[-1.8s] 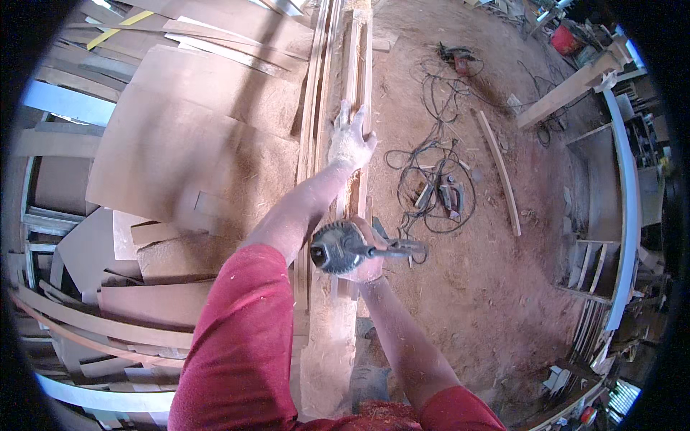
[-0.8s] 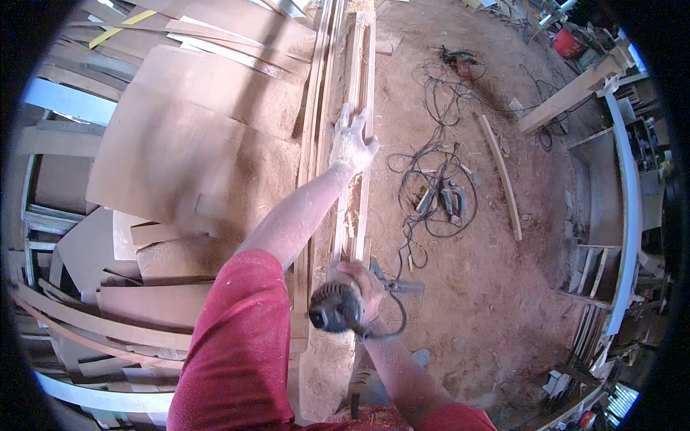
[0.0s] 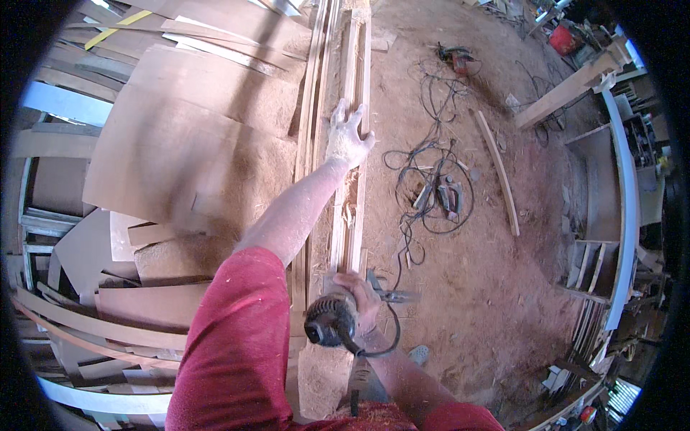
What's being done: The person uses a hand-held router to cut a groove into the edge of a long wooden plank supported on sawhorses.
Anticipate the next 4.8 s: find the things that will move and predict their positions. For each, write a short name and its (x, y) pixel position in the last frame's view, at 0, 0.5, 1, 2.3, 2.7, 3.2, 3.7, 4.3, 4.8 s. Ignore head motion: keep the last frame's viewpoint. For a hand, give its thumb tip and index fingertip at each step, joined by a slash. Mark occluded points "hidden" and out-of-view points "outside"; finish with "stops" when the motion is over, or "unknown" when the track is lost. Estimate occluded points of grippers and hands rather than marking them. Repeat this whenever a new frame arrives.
hand-held corded router: (332, 318) (344, 255) (349, 229) (350, 191) (346, 178) (350, 147) (350, 105) (345, 72) (344, 50)
wooden plank with a deep groove: (350, 185) (354, 170) (355, 165) (354, 162) (353, 155) (358, 151) (353, 162) (347, 156) (347, 145)
left hand: (371, 134)/(361, 104) (375, 127)/(364, 103) (328, 247)/(321, 235) (336, 244)/(332, 261) (334, 246)/(330, 262) (335, 249)/(332, 262) (328, 255)/(328, 270) (312, 267)/(299, 261) (310, 270)/(300, 263)
right hand: (329, 296)/(339, 277) (331, 254)/(347, 230) (331, 236)/(339, 216) (330, 200)/(353, 170) (330, 184)/(347, 159) (329, 159)/(347, 136) (331, 120)/(347, 98) (329, 87)/(344, 70) (330, 65)/(347, 51)

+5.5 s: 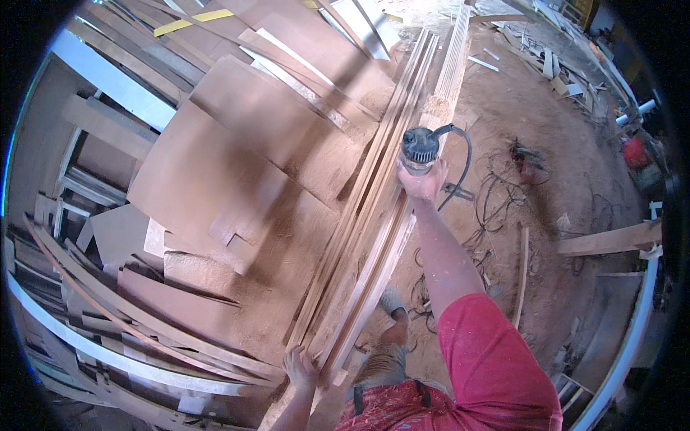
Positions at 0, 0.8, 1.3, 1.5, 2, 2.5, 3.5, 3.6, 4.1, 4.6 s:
hand-held corded router: (419, 150) (429, 135) (431, 125) (427, 111) (509, 138) (551, 177) (549, 157) (550, 157) (551, 159) (554, 162)
wooden plank with a deep groove: (388, 242) (403, 226) (404, 217) (407, 210) (394, 209) (394, 209) (359, 244) (361, 241) (380, 252) (384, 232)
left hand: (306, 358)/(303, 349) (307, 362)/(302, 356) (307, 362)/(301, 355) (310, 359)/(303, 351) (339, 298)/(336, 297) (558, 163)/(558, 147) (357, 254)/(344, 250) (359, 253)/(346, 249) (396, 269)/(382, 247) (412, 164)/(415, 144)
right hand: (398, 163)/(418, 151) (406, 147)/(427, 133) (409, 139)/(427, 126) (410, 127)/(427, 123) (479, 148)/(491, 141) (520, 187)/(531, 169) (534, 169)/(540, 152) (534, 168)/(541, 152) (536, 170)/(542, 156) (537, 177)/(550, 155)

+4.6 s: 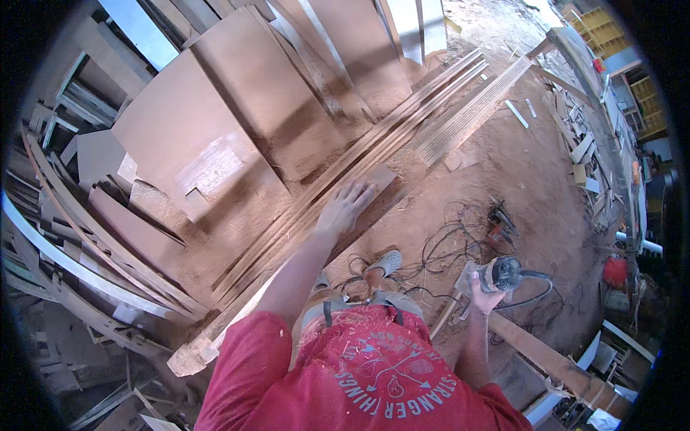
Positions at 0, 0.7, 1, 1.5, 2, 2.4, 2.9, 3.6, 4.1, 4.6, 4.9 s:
hand-held corded router: (498, 275) (500, 273) (500, 269) (495, 266) (493, 257) (490, 266) (483, 289) (479, 328) (481, 354) (475, 355) (472, 363)
wooden plank with a deep groove: (315, 246) (313, 238) (311, 243) (306, 258) (302, 260) (315, 256) (313, 259) (293, 224) (396, 217) (471, 234) (452, 228)
left hand: (356, 209)/(369, 191) (350, 205)/(365, 191) (340, 213)/(347, 203) (297, 292)/(272, 272) (281, 313)/(275, 308) (277, 338)/(280, 334) (272, 324)/(270, 324) (241, 294)/(231, 274) (298, 237)/(303, 218) (445, 220)/(481, 207) (461, 235)/(482, 231)
right hand: (472, 277)/(500, 265) (476, 275)/(503, 262) (474, 270)/(504, 258) (470, 267)/(501, 254) (466, 258)/(494, 245) (465, 268)/(484, 257) (456, 289)/(483, 278) (453, 320)/(482, 316) (463, 340)/(484, 341) (464, 341)/(475, 344) (467, 345)/(470, 353)

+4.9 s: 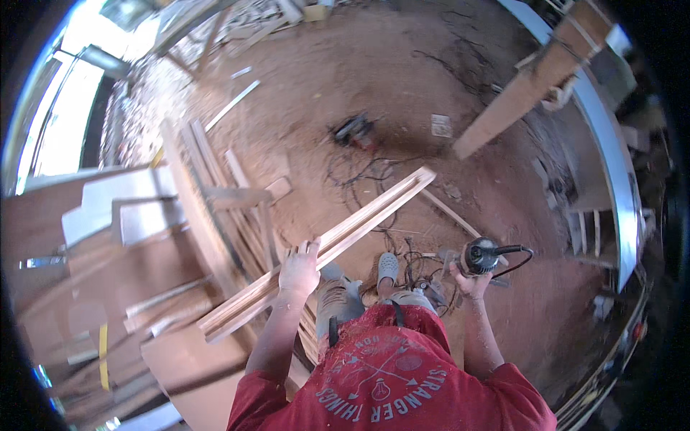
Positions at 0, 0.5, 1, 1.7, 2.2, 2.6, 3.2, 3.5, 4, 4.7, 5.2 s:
hand-held corded router: (479, 256) (488, 308) (492, 286) (493, 246) (460, 208) (403, 176) (333, 101) (290, 94) (259, 83) (255, 91) (262, 88)
wooden plank with a deep groove: (321, 250) (426, 198) stops
wooden plank with fine ribbed lines: (190, 199) (190, 199) (190, 199) (190, 199) (191, 211) (193, 209) (195, 209) (219, 265) (245, 287) (124, 276) (197, 225)
left hand: (314, 269)/(316, 239) (381, 268)/(392, 255) (354, 309)/(356, 307) (328, 304)/(326, 303) (230, 273)/(218, 272) (218, 264)/(206, 261) (239, 259)/(222, 264) (276, 333)/(259, 342) (254, 358)/(269, 354) (167, 300)/(143, 296) (237, 234)/(203, 225)
right hand: (451, 265)/(467, 253) (456, 300)/(480, 293) (459, 288)/(485, 270) (462, 254)/(477, 230) (427, 232)/(445, 193) (372, 209)/(387, 174) (307, 143)/(316, 103) (279, 134)/(274, 96) (251, 123)/(248, 94) (251, 126)/(244, 102) (253, 129)/(247, 96)

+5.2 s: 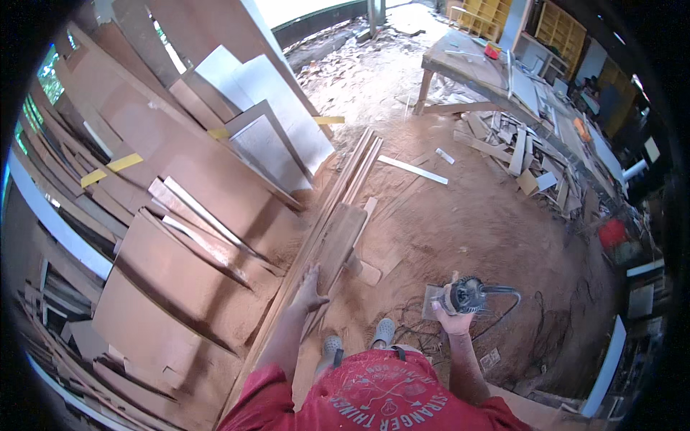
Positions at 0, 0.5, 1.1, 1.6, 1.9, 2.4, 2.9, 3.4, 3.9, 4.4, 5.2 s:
hand-held corded router: (464, 296) (421, 292) (335, 289) (328, 309) (358, 291) (383, 276) (373, 249) (353, 233) (351, 226) (358, 209) (353, 220)
wooden plank with fine ribbed lines: (323, 275) (321, 289) (278, 301) (278, 301) (313, 284) (319, 280) (326, 283) (322, 280) (323, 276) stops
left hand: (328, 299)/(315, 262) (359, 308)/(344, 258) (349, 322)/(320, 266) (313, 317)/(316, 291) (321, 311)/(299, 282) (313, 323)/(295, 298) (317, 326)/(303, 302) (316, 327)/(303, 304) (314, 319)/(305, 306) stops
right hand: (433, 305)/(453, 285) (396, 301)/(412, 279) (322, 295)/(330, 269) (324, 329)/(323, 299) (351, 313)/(359, 289) (365, 294)/(377, 277) (348, 261)/(359, 256) (331, 240)/(345, 238) (334, 236)/(349, 235) (341, 218)/(358, 217) (335, 226)/(353, 224)

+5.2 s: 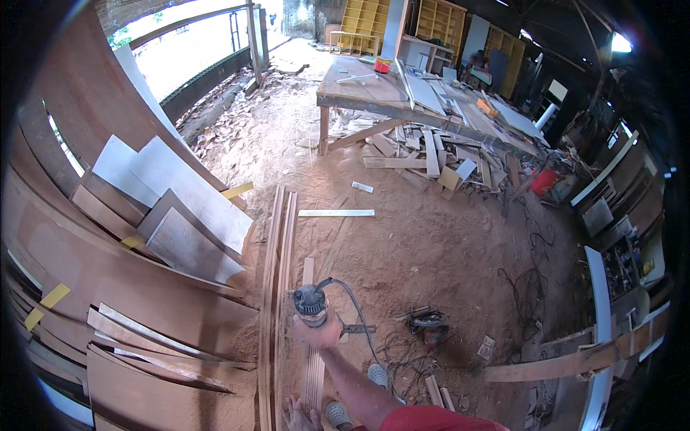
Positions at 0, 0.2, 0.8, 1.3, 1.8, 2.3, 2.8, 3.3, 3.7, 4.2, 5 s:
hand-held corded router: (310, 304) (310, 297) (309, 305) (310, 294) (311, 281) (308, 293) (313, 274) (306, 306) (312, 276) (305, 315) (302, 318)
right hand: (295, 318)/(312, 308) (297, 310)/(314, 301) (296, 319)/(312, 311) (296, 305)/(314, 297) (296, 295)/(314, 289) (295, 307)/(313, 300) (300, 290)/(315, 282) (296, 318)/(314, 307) (297, 292)/(313, 284) (292, 325)/(310, 315) (292, 328)/(310, 314)

